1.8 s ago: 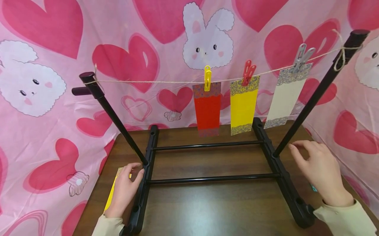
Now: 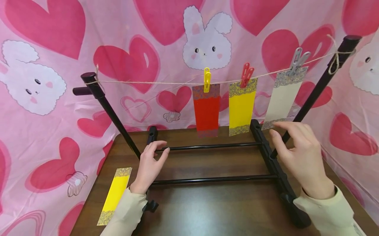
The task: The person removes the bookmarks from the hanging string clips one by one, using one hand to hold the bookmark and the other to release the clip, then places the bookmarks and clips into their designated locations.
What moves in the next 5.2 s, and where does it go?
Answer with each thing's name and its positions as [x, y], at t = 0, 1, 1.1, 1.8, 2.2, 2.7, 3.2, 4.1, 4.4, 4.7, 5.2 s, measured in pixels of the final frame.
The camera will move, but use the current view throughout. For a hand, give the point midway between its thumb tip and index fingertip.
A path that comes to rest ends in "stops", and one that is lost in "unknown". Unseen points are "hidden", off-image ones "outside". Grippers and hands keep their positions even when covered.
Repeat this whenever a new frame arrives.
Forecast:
left hand: [167, 148] [183, 140] [184, 140] [192, 132] [198, 129] [201, 128] [201, 129] [197, 130] stops
right hand: [274, 130] [257, 120] [256, 119] [244, 109] [235, 100] [220, 91] [212, 80] [205, 71] [204, 73] [204, 75] [204, 78]

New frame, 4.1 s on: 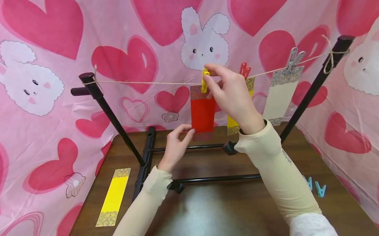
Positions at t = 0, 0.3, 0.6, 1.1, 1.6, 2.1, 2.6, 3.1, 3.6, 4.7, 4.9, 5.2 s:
red bookmark with patterned ends: [203, 114] [202, 114] [202, 116] [201, 116] [201, 117] [202, 117] [201, 118] [200, 118] [196, 119] [187, 125] [186, 126] [184, 127]
yellow clothespin: [205, 81] [204, 81] [204, 83] [203, 84] [203, 83] [204, 77] [205, 73] [205, 72] [210, 80] [225, 101] [228, 103] [235, 107]
left hand: [195, 130] [195, 130] [195, 130] [194, 131] [193, 131] [193, 132] [193, 132] [192, 132] [189, 134] [181, 140] [180, 141] [177, 143]
right hand: [203, 71] [202, 73] [202, 75] [202, 78] [203, 76] [205, 70] [205, 68] [206, 68] [212, 78] [227, 101] [231, 103] [236, 109]

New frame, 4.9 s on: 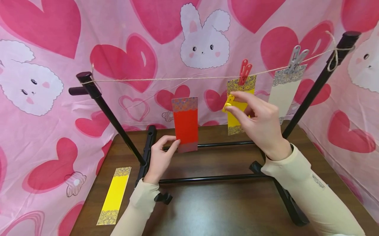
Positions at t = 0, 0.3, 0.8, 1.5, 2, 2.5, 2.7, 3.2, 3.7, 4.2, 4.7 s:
red bookmark with patterned ends: [186, 126] [184, 127] [180, 131] [175, 134] [169, 138] [165, 141] [164, 143] [158, 147] [152, 151] [147, 154] [141, 158]
yellow clothespin: [228, 103] [235, 107] [245, 114] [256, 125] [265, 132] [273, 137] [277, 139] [282, 142] [285, 144] [288, 147] [292, 149]
left hand: [179, 141] [177, 142] [173, 146] [168, 151] [163, 154] [159, 158] [158, 159] [152, 163] [147, 166] [141, 170] [135, 173]
right hand: [231, 103] [236, 108] [246, 115] [259, 124] [270, 131] [279, 137] [282, 138] [288, 141] [290, 143] [293, 146] [298, 148]

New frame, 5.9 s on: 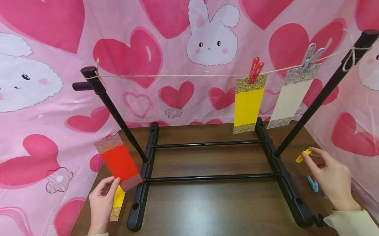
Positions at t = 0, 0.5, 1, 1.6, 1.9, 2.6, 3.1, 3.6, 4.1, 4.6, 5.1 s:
red bookmark with patterned ends: [120, 163] [114, 166] [112, 168] [112, 176] [113, 180] [117, 187] [118, 188] stops
yellow clothespin: [303, 156] [305, 158] [312, 159] [317, 164] [316, 166] [314, 167] [314, 169] [314, 172] stops
left hand: [116, 180] [106, 183] [102, 185] [99, 190] [99, 193] [102, 198] [103, 199] [103, 201] [103, 202] [103, 203] [103, 197]
right hand: [311, 154] [312, 156] [320, 158] [325, 162] [324, 164] [322, 166] [321, 168] [322, 170] stops

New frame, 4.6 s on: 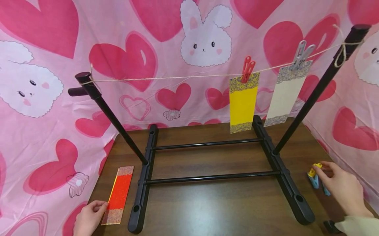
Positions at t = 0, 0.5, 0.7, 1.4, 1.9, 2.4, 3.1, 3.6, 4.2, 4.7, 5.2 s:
yellow clothespin: [314, 170] [314, 170] [314, 170] [309, 174] [303, 170] [302, 170] [304, 171] [304, 170] hidden hidden hidden
left hand: [104, 206] [104, 200] [104, 198] [107, 196] [110, 198] [111, 199] [113, 196] [114, 194] [117, 185] [123, 181] [130, 176]
right hand: [322, 167] [321, 167] [321, 168] [314, 170] [307, 168] [303, 168] [305, 169] [311, 164] [299, 160] [288, 160] [279, 156]

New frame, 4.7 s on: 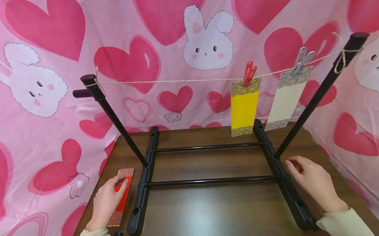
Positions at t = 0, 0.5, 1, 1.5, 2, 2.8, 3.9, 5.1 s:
left hand: [124, 182] [131, 178] [140, 173] [154, 164] [169, 154] [189, 144] [216, 130] [238, 118]
right hand: [289, 164] [279, 160] [272, 156] [268, 150] [267, 139] [262, 126] [264, 103] [254, 64]

